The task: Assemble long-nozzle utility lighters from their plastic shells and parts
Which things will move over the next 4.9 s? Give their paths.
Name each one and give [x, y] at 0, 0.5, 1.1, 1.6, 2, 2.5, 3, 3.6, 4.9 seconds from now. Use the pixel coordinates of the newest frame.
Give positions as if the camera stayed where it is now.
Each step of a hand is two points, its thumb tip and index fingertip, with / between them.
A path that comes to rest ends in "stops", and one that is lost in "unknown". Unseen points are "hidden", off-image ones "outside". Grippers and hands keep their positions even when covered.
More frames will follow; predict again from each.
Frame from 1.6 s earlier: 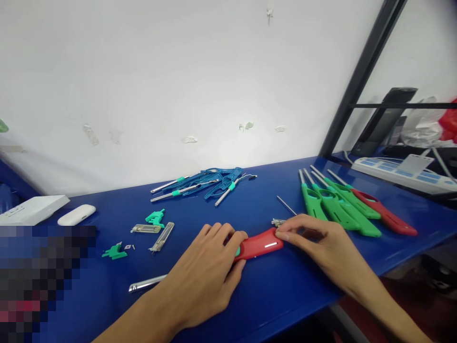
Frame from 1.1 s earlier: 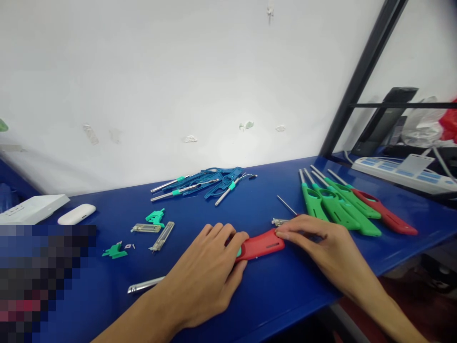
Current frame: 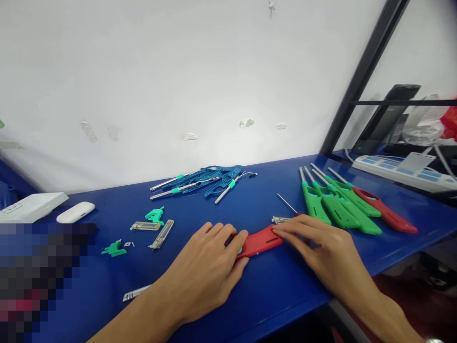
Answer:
left hand: [246, 257]/[250, 237] [244, 255]/[247, 236] [244, 255]/[247, 235] [242, 256]/[246, 236] [243, 254]/[246, 236] [243, 253]/[245, 236] [243, 255]/[247, 236] [242, 255]/[246, 237] [237, 252]/[243, 241]
right hand: [282, 231]/[273, 231] [280, 234]/[269, 227] [281, 236]/[271, 230] [281, 235]/[271, 230] [284, 233]/[275, 231] [284, 234]/[277, 233] [284, 233]/[276, 234] [285, 234]/[277, 234] [311, 224]/[309, 220]

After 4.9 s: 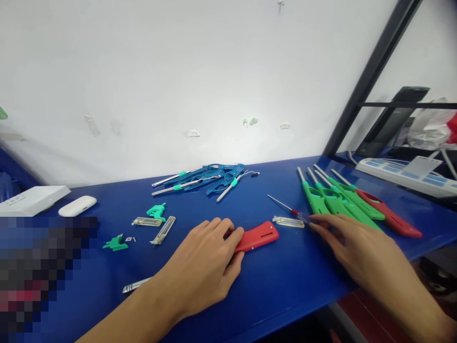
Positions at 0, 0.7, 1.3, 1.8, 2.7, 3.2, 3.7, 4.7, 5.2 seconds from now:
small screwdriver with red and blue handle: [295, 212] [297, 202] [292, 203] [281, 200] [280, 197] [286, 196] [292, 194] [290, 190] [290, 194]
right hand: [315, 225]/[312, 221] [317, 183]/[310, 183] [309, 186]/[301, 188] [289, 187]/[279, 184] [279, 181]/[271, 175] [277, 183]/[268, 186] [285, 179]/[266, 177] [277, 177]/[265, 177] [268, 187]/[281, 185]

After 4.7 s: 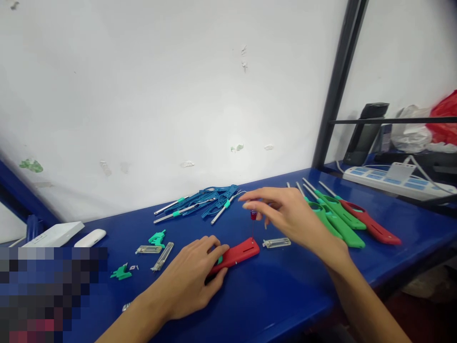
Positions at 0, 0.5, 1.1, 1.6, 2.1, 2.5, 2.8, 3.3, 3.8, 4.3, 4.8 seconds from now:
small screwdriver with red and blue handle: [253, 215] [254, 219] [253, 217] [255, 220] [252, 217] [251, 220] [252, 220] [264, 208] [273, 216] stops
right hand: [246, 204]/[240, 203] [240, 213]/[254, 210] [250, 202]/[242, 205] [238, 213]/[255, 212] [246, 204]/[245, 208] [239, 215]/[250, 211] [238, 215]/[255, 210] [263, 200]/[266, 199] [267, 208]/[275, 203] [265, 197]/[275, 171] [259, 199]/[267, 194]

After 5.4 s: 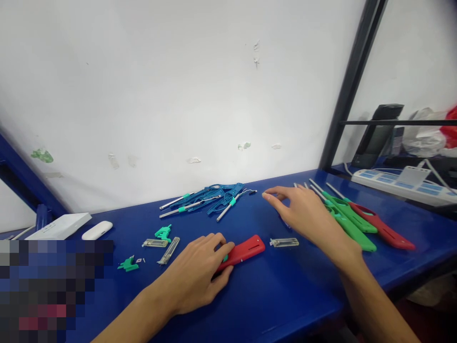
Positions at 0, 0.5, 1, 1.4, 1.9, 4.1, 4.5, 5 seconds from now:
red long-nozzle lighter: [235, 253] [239, 249] [225, 232] [229, 244] [230, 238] [378, 211] stops
left hand: [229, 265]/[238, 251] [231, 258]/[248, 249] [215, 234]/[210, 235] [213, 241]/[210, 246] [214, 239]/[219, 236] [217, 236]/[229, 228] [217, 244]/[229, 238] [216, 247]/[228, 242]
right hand: [265, 196]/[263, 195] [250, 267]/[234, 234] [255, 238]/[230, 224] [251, 263]/[229, 243] [249, 248]/[230, 225] [379, 196]/[387, 193] [251, 213]/[244, 200] [229, 202]/[225, 194]

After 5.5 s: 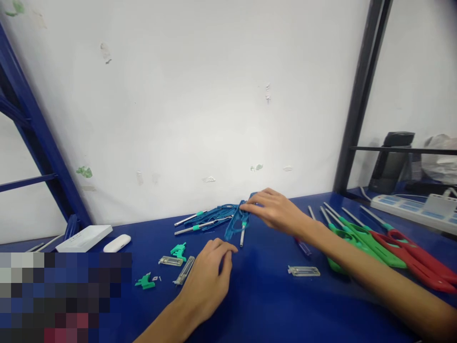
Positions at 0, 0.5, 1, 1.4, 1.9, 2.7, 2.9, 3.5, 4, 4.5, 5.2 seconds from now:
blue lighter shell half: [235, 221] [227, 248] [225, 246] [245, 269] [252, 288] [254, 294] [254, 295] [253, 295] stops
blue lighter shell half: [245, 212] [249, 237] [258, 254] [258, 246] stops
metal nozzle tube with green collar and wires: [244, 225] [244, 225] [244, 225] [244, 225] [244, 225] [244, 223] [245, 223] [249, 225] [250, 215] [279, 184] [261, 210]
left hand: [232, 250]/[240, 255] [231, 244]/[230, 247] [226, 239]/[225, 241] [244, 268]/[249, 274] [243, 281]/[254, 292] [253, 285]/[255, 285] [252, 281]/[256, 285] [249, 274]/[255, 286] [245, 270]/[254, 281] [235, 251]/[243, 255] [228, 236]/[233, 231]
right hand: [249, 219]/[241, 208] [252, 239]/[246, 230] [254, 255]/[251, 246] [258, 224]/[256, 214] [261, 217]/[261, 209] [254, 242]/[246, 229] [252, 246]/[245, 234] [250, 243]/[244, 233] [251, 234]/[246, 222] [287, 182]/[287, 173] [265, 199]/[258, 198]

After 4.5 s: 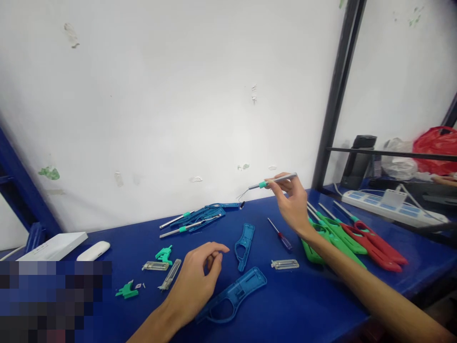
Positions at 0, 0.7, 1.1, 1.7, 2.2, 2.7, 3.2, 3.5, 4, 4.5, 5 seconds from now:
metal nozzle tube with green collar and wires: [264, 184] [247, 209] [235, 233] [216, 227] [203, 229] [210, 235] [212, 238] [215, 238] [218, 240] [217, 237] [218, 241]
left hand: [222, 252]/[230, 255] [215, 238]/[220, 232] [228, 245]/[234, 256] [224, 242]/[227, 243] [222, 238]/[218, 243] [230, 251]/[225, 252] [224, 238]/[224, 236] [218, 232]/[214, 235] [221, 236]/[217, 239] [217, 234]/[215, 236] [195, 213]/[204, 228]
right hand: [271, 183]/[271, 174] [250, 200]/[245, 198] [237, 220]/[230, 218] [237, 235]/[218, 244] [229, 262]/[221, 246] [227, 262]/[227, 264] [234, 253]/[234, 262] [236, 239]/[234, 255] [234, 240]/[237, 253] [236, 231]/[240, 249] [236, 228]/[240, 247]

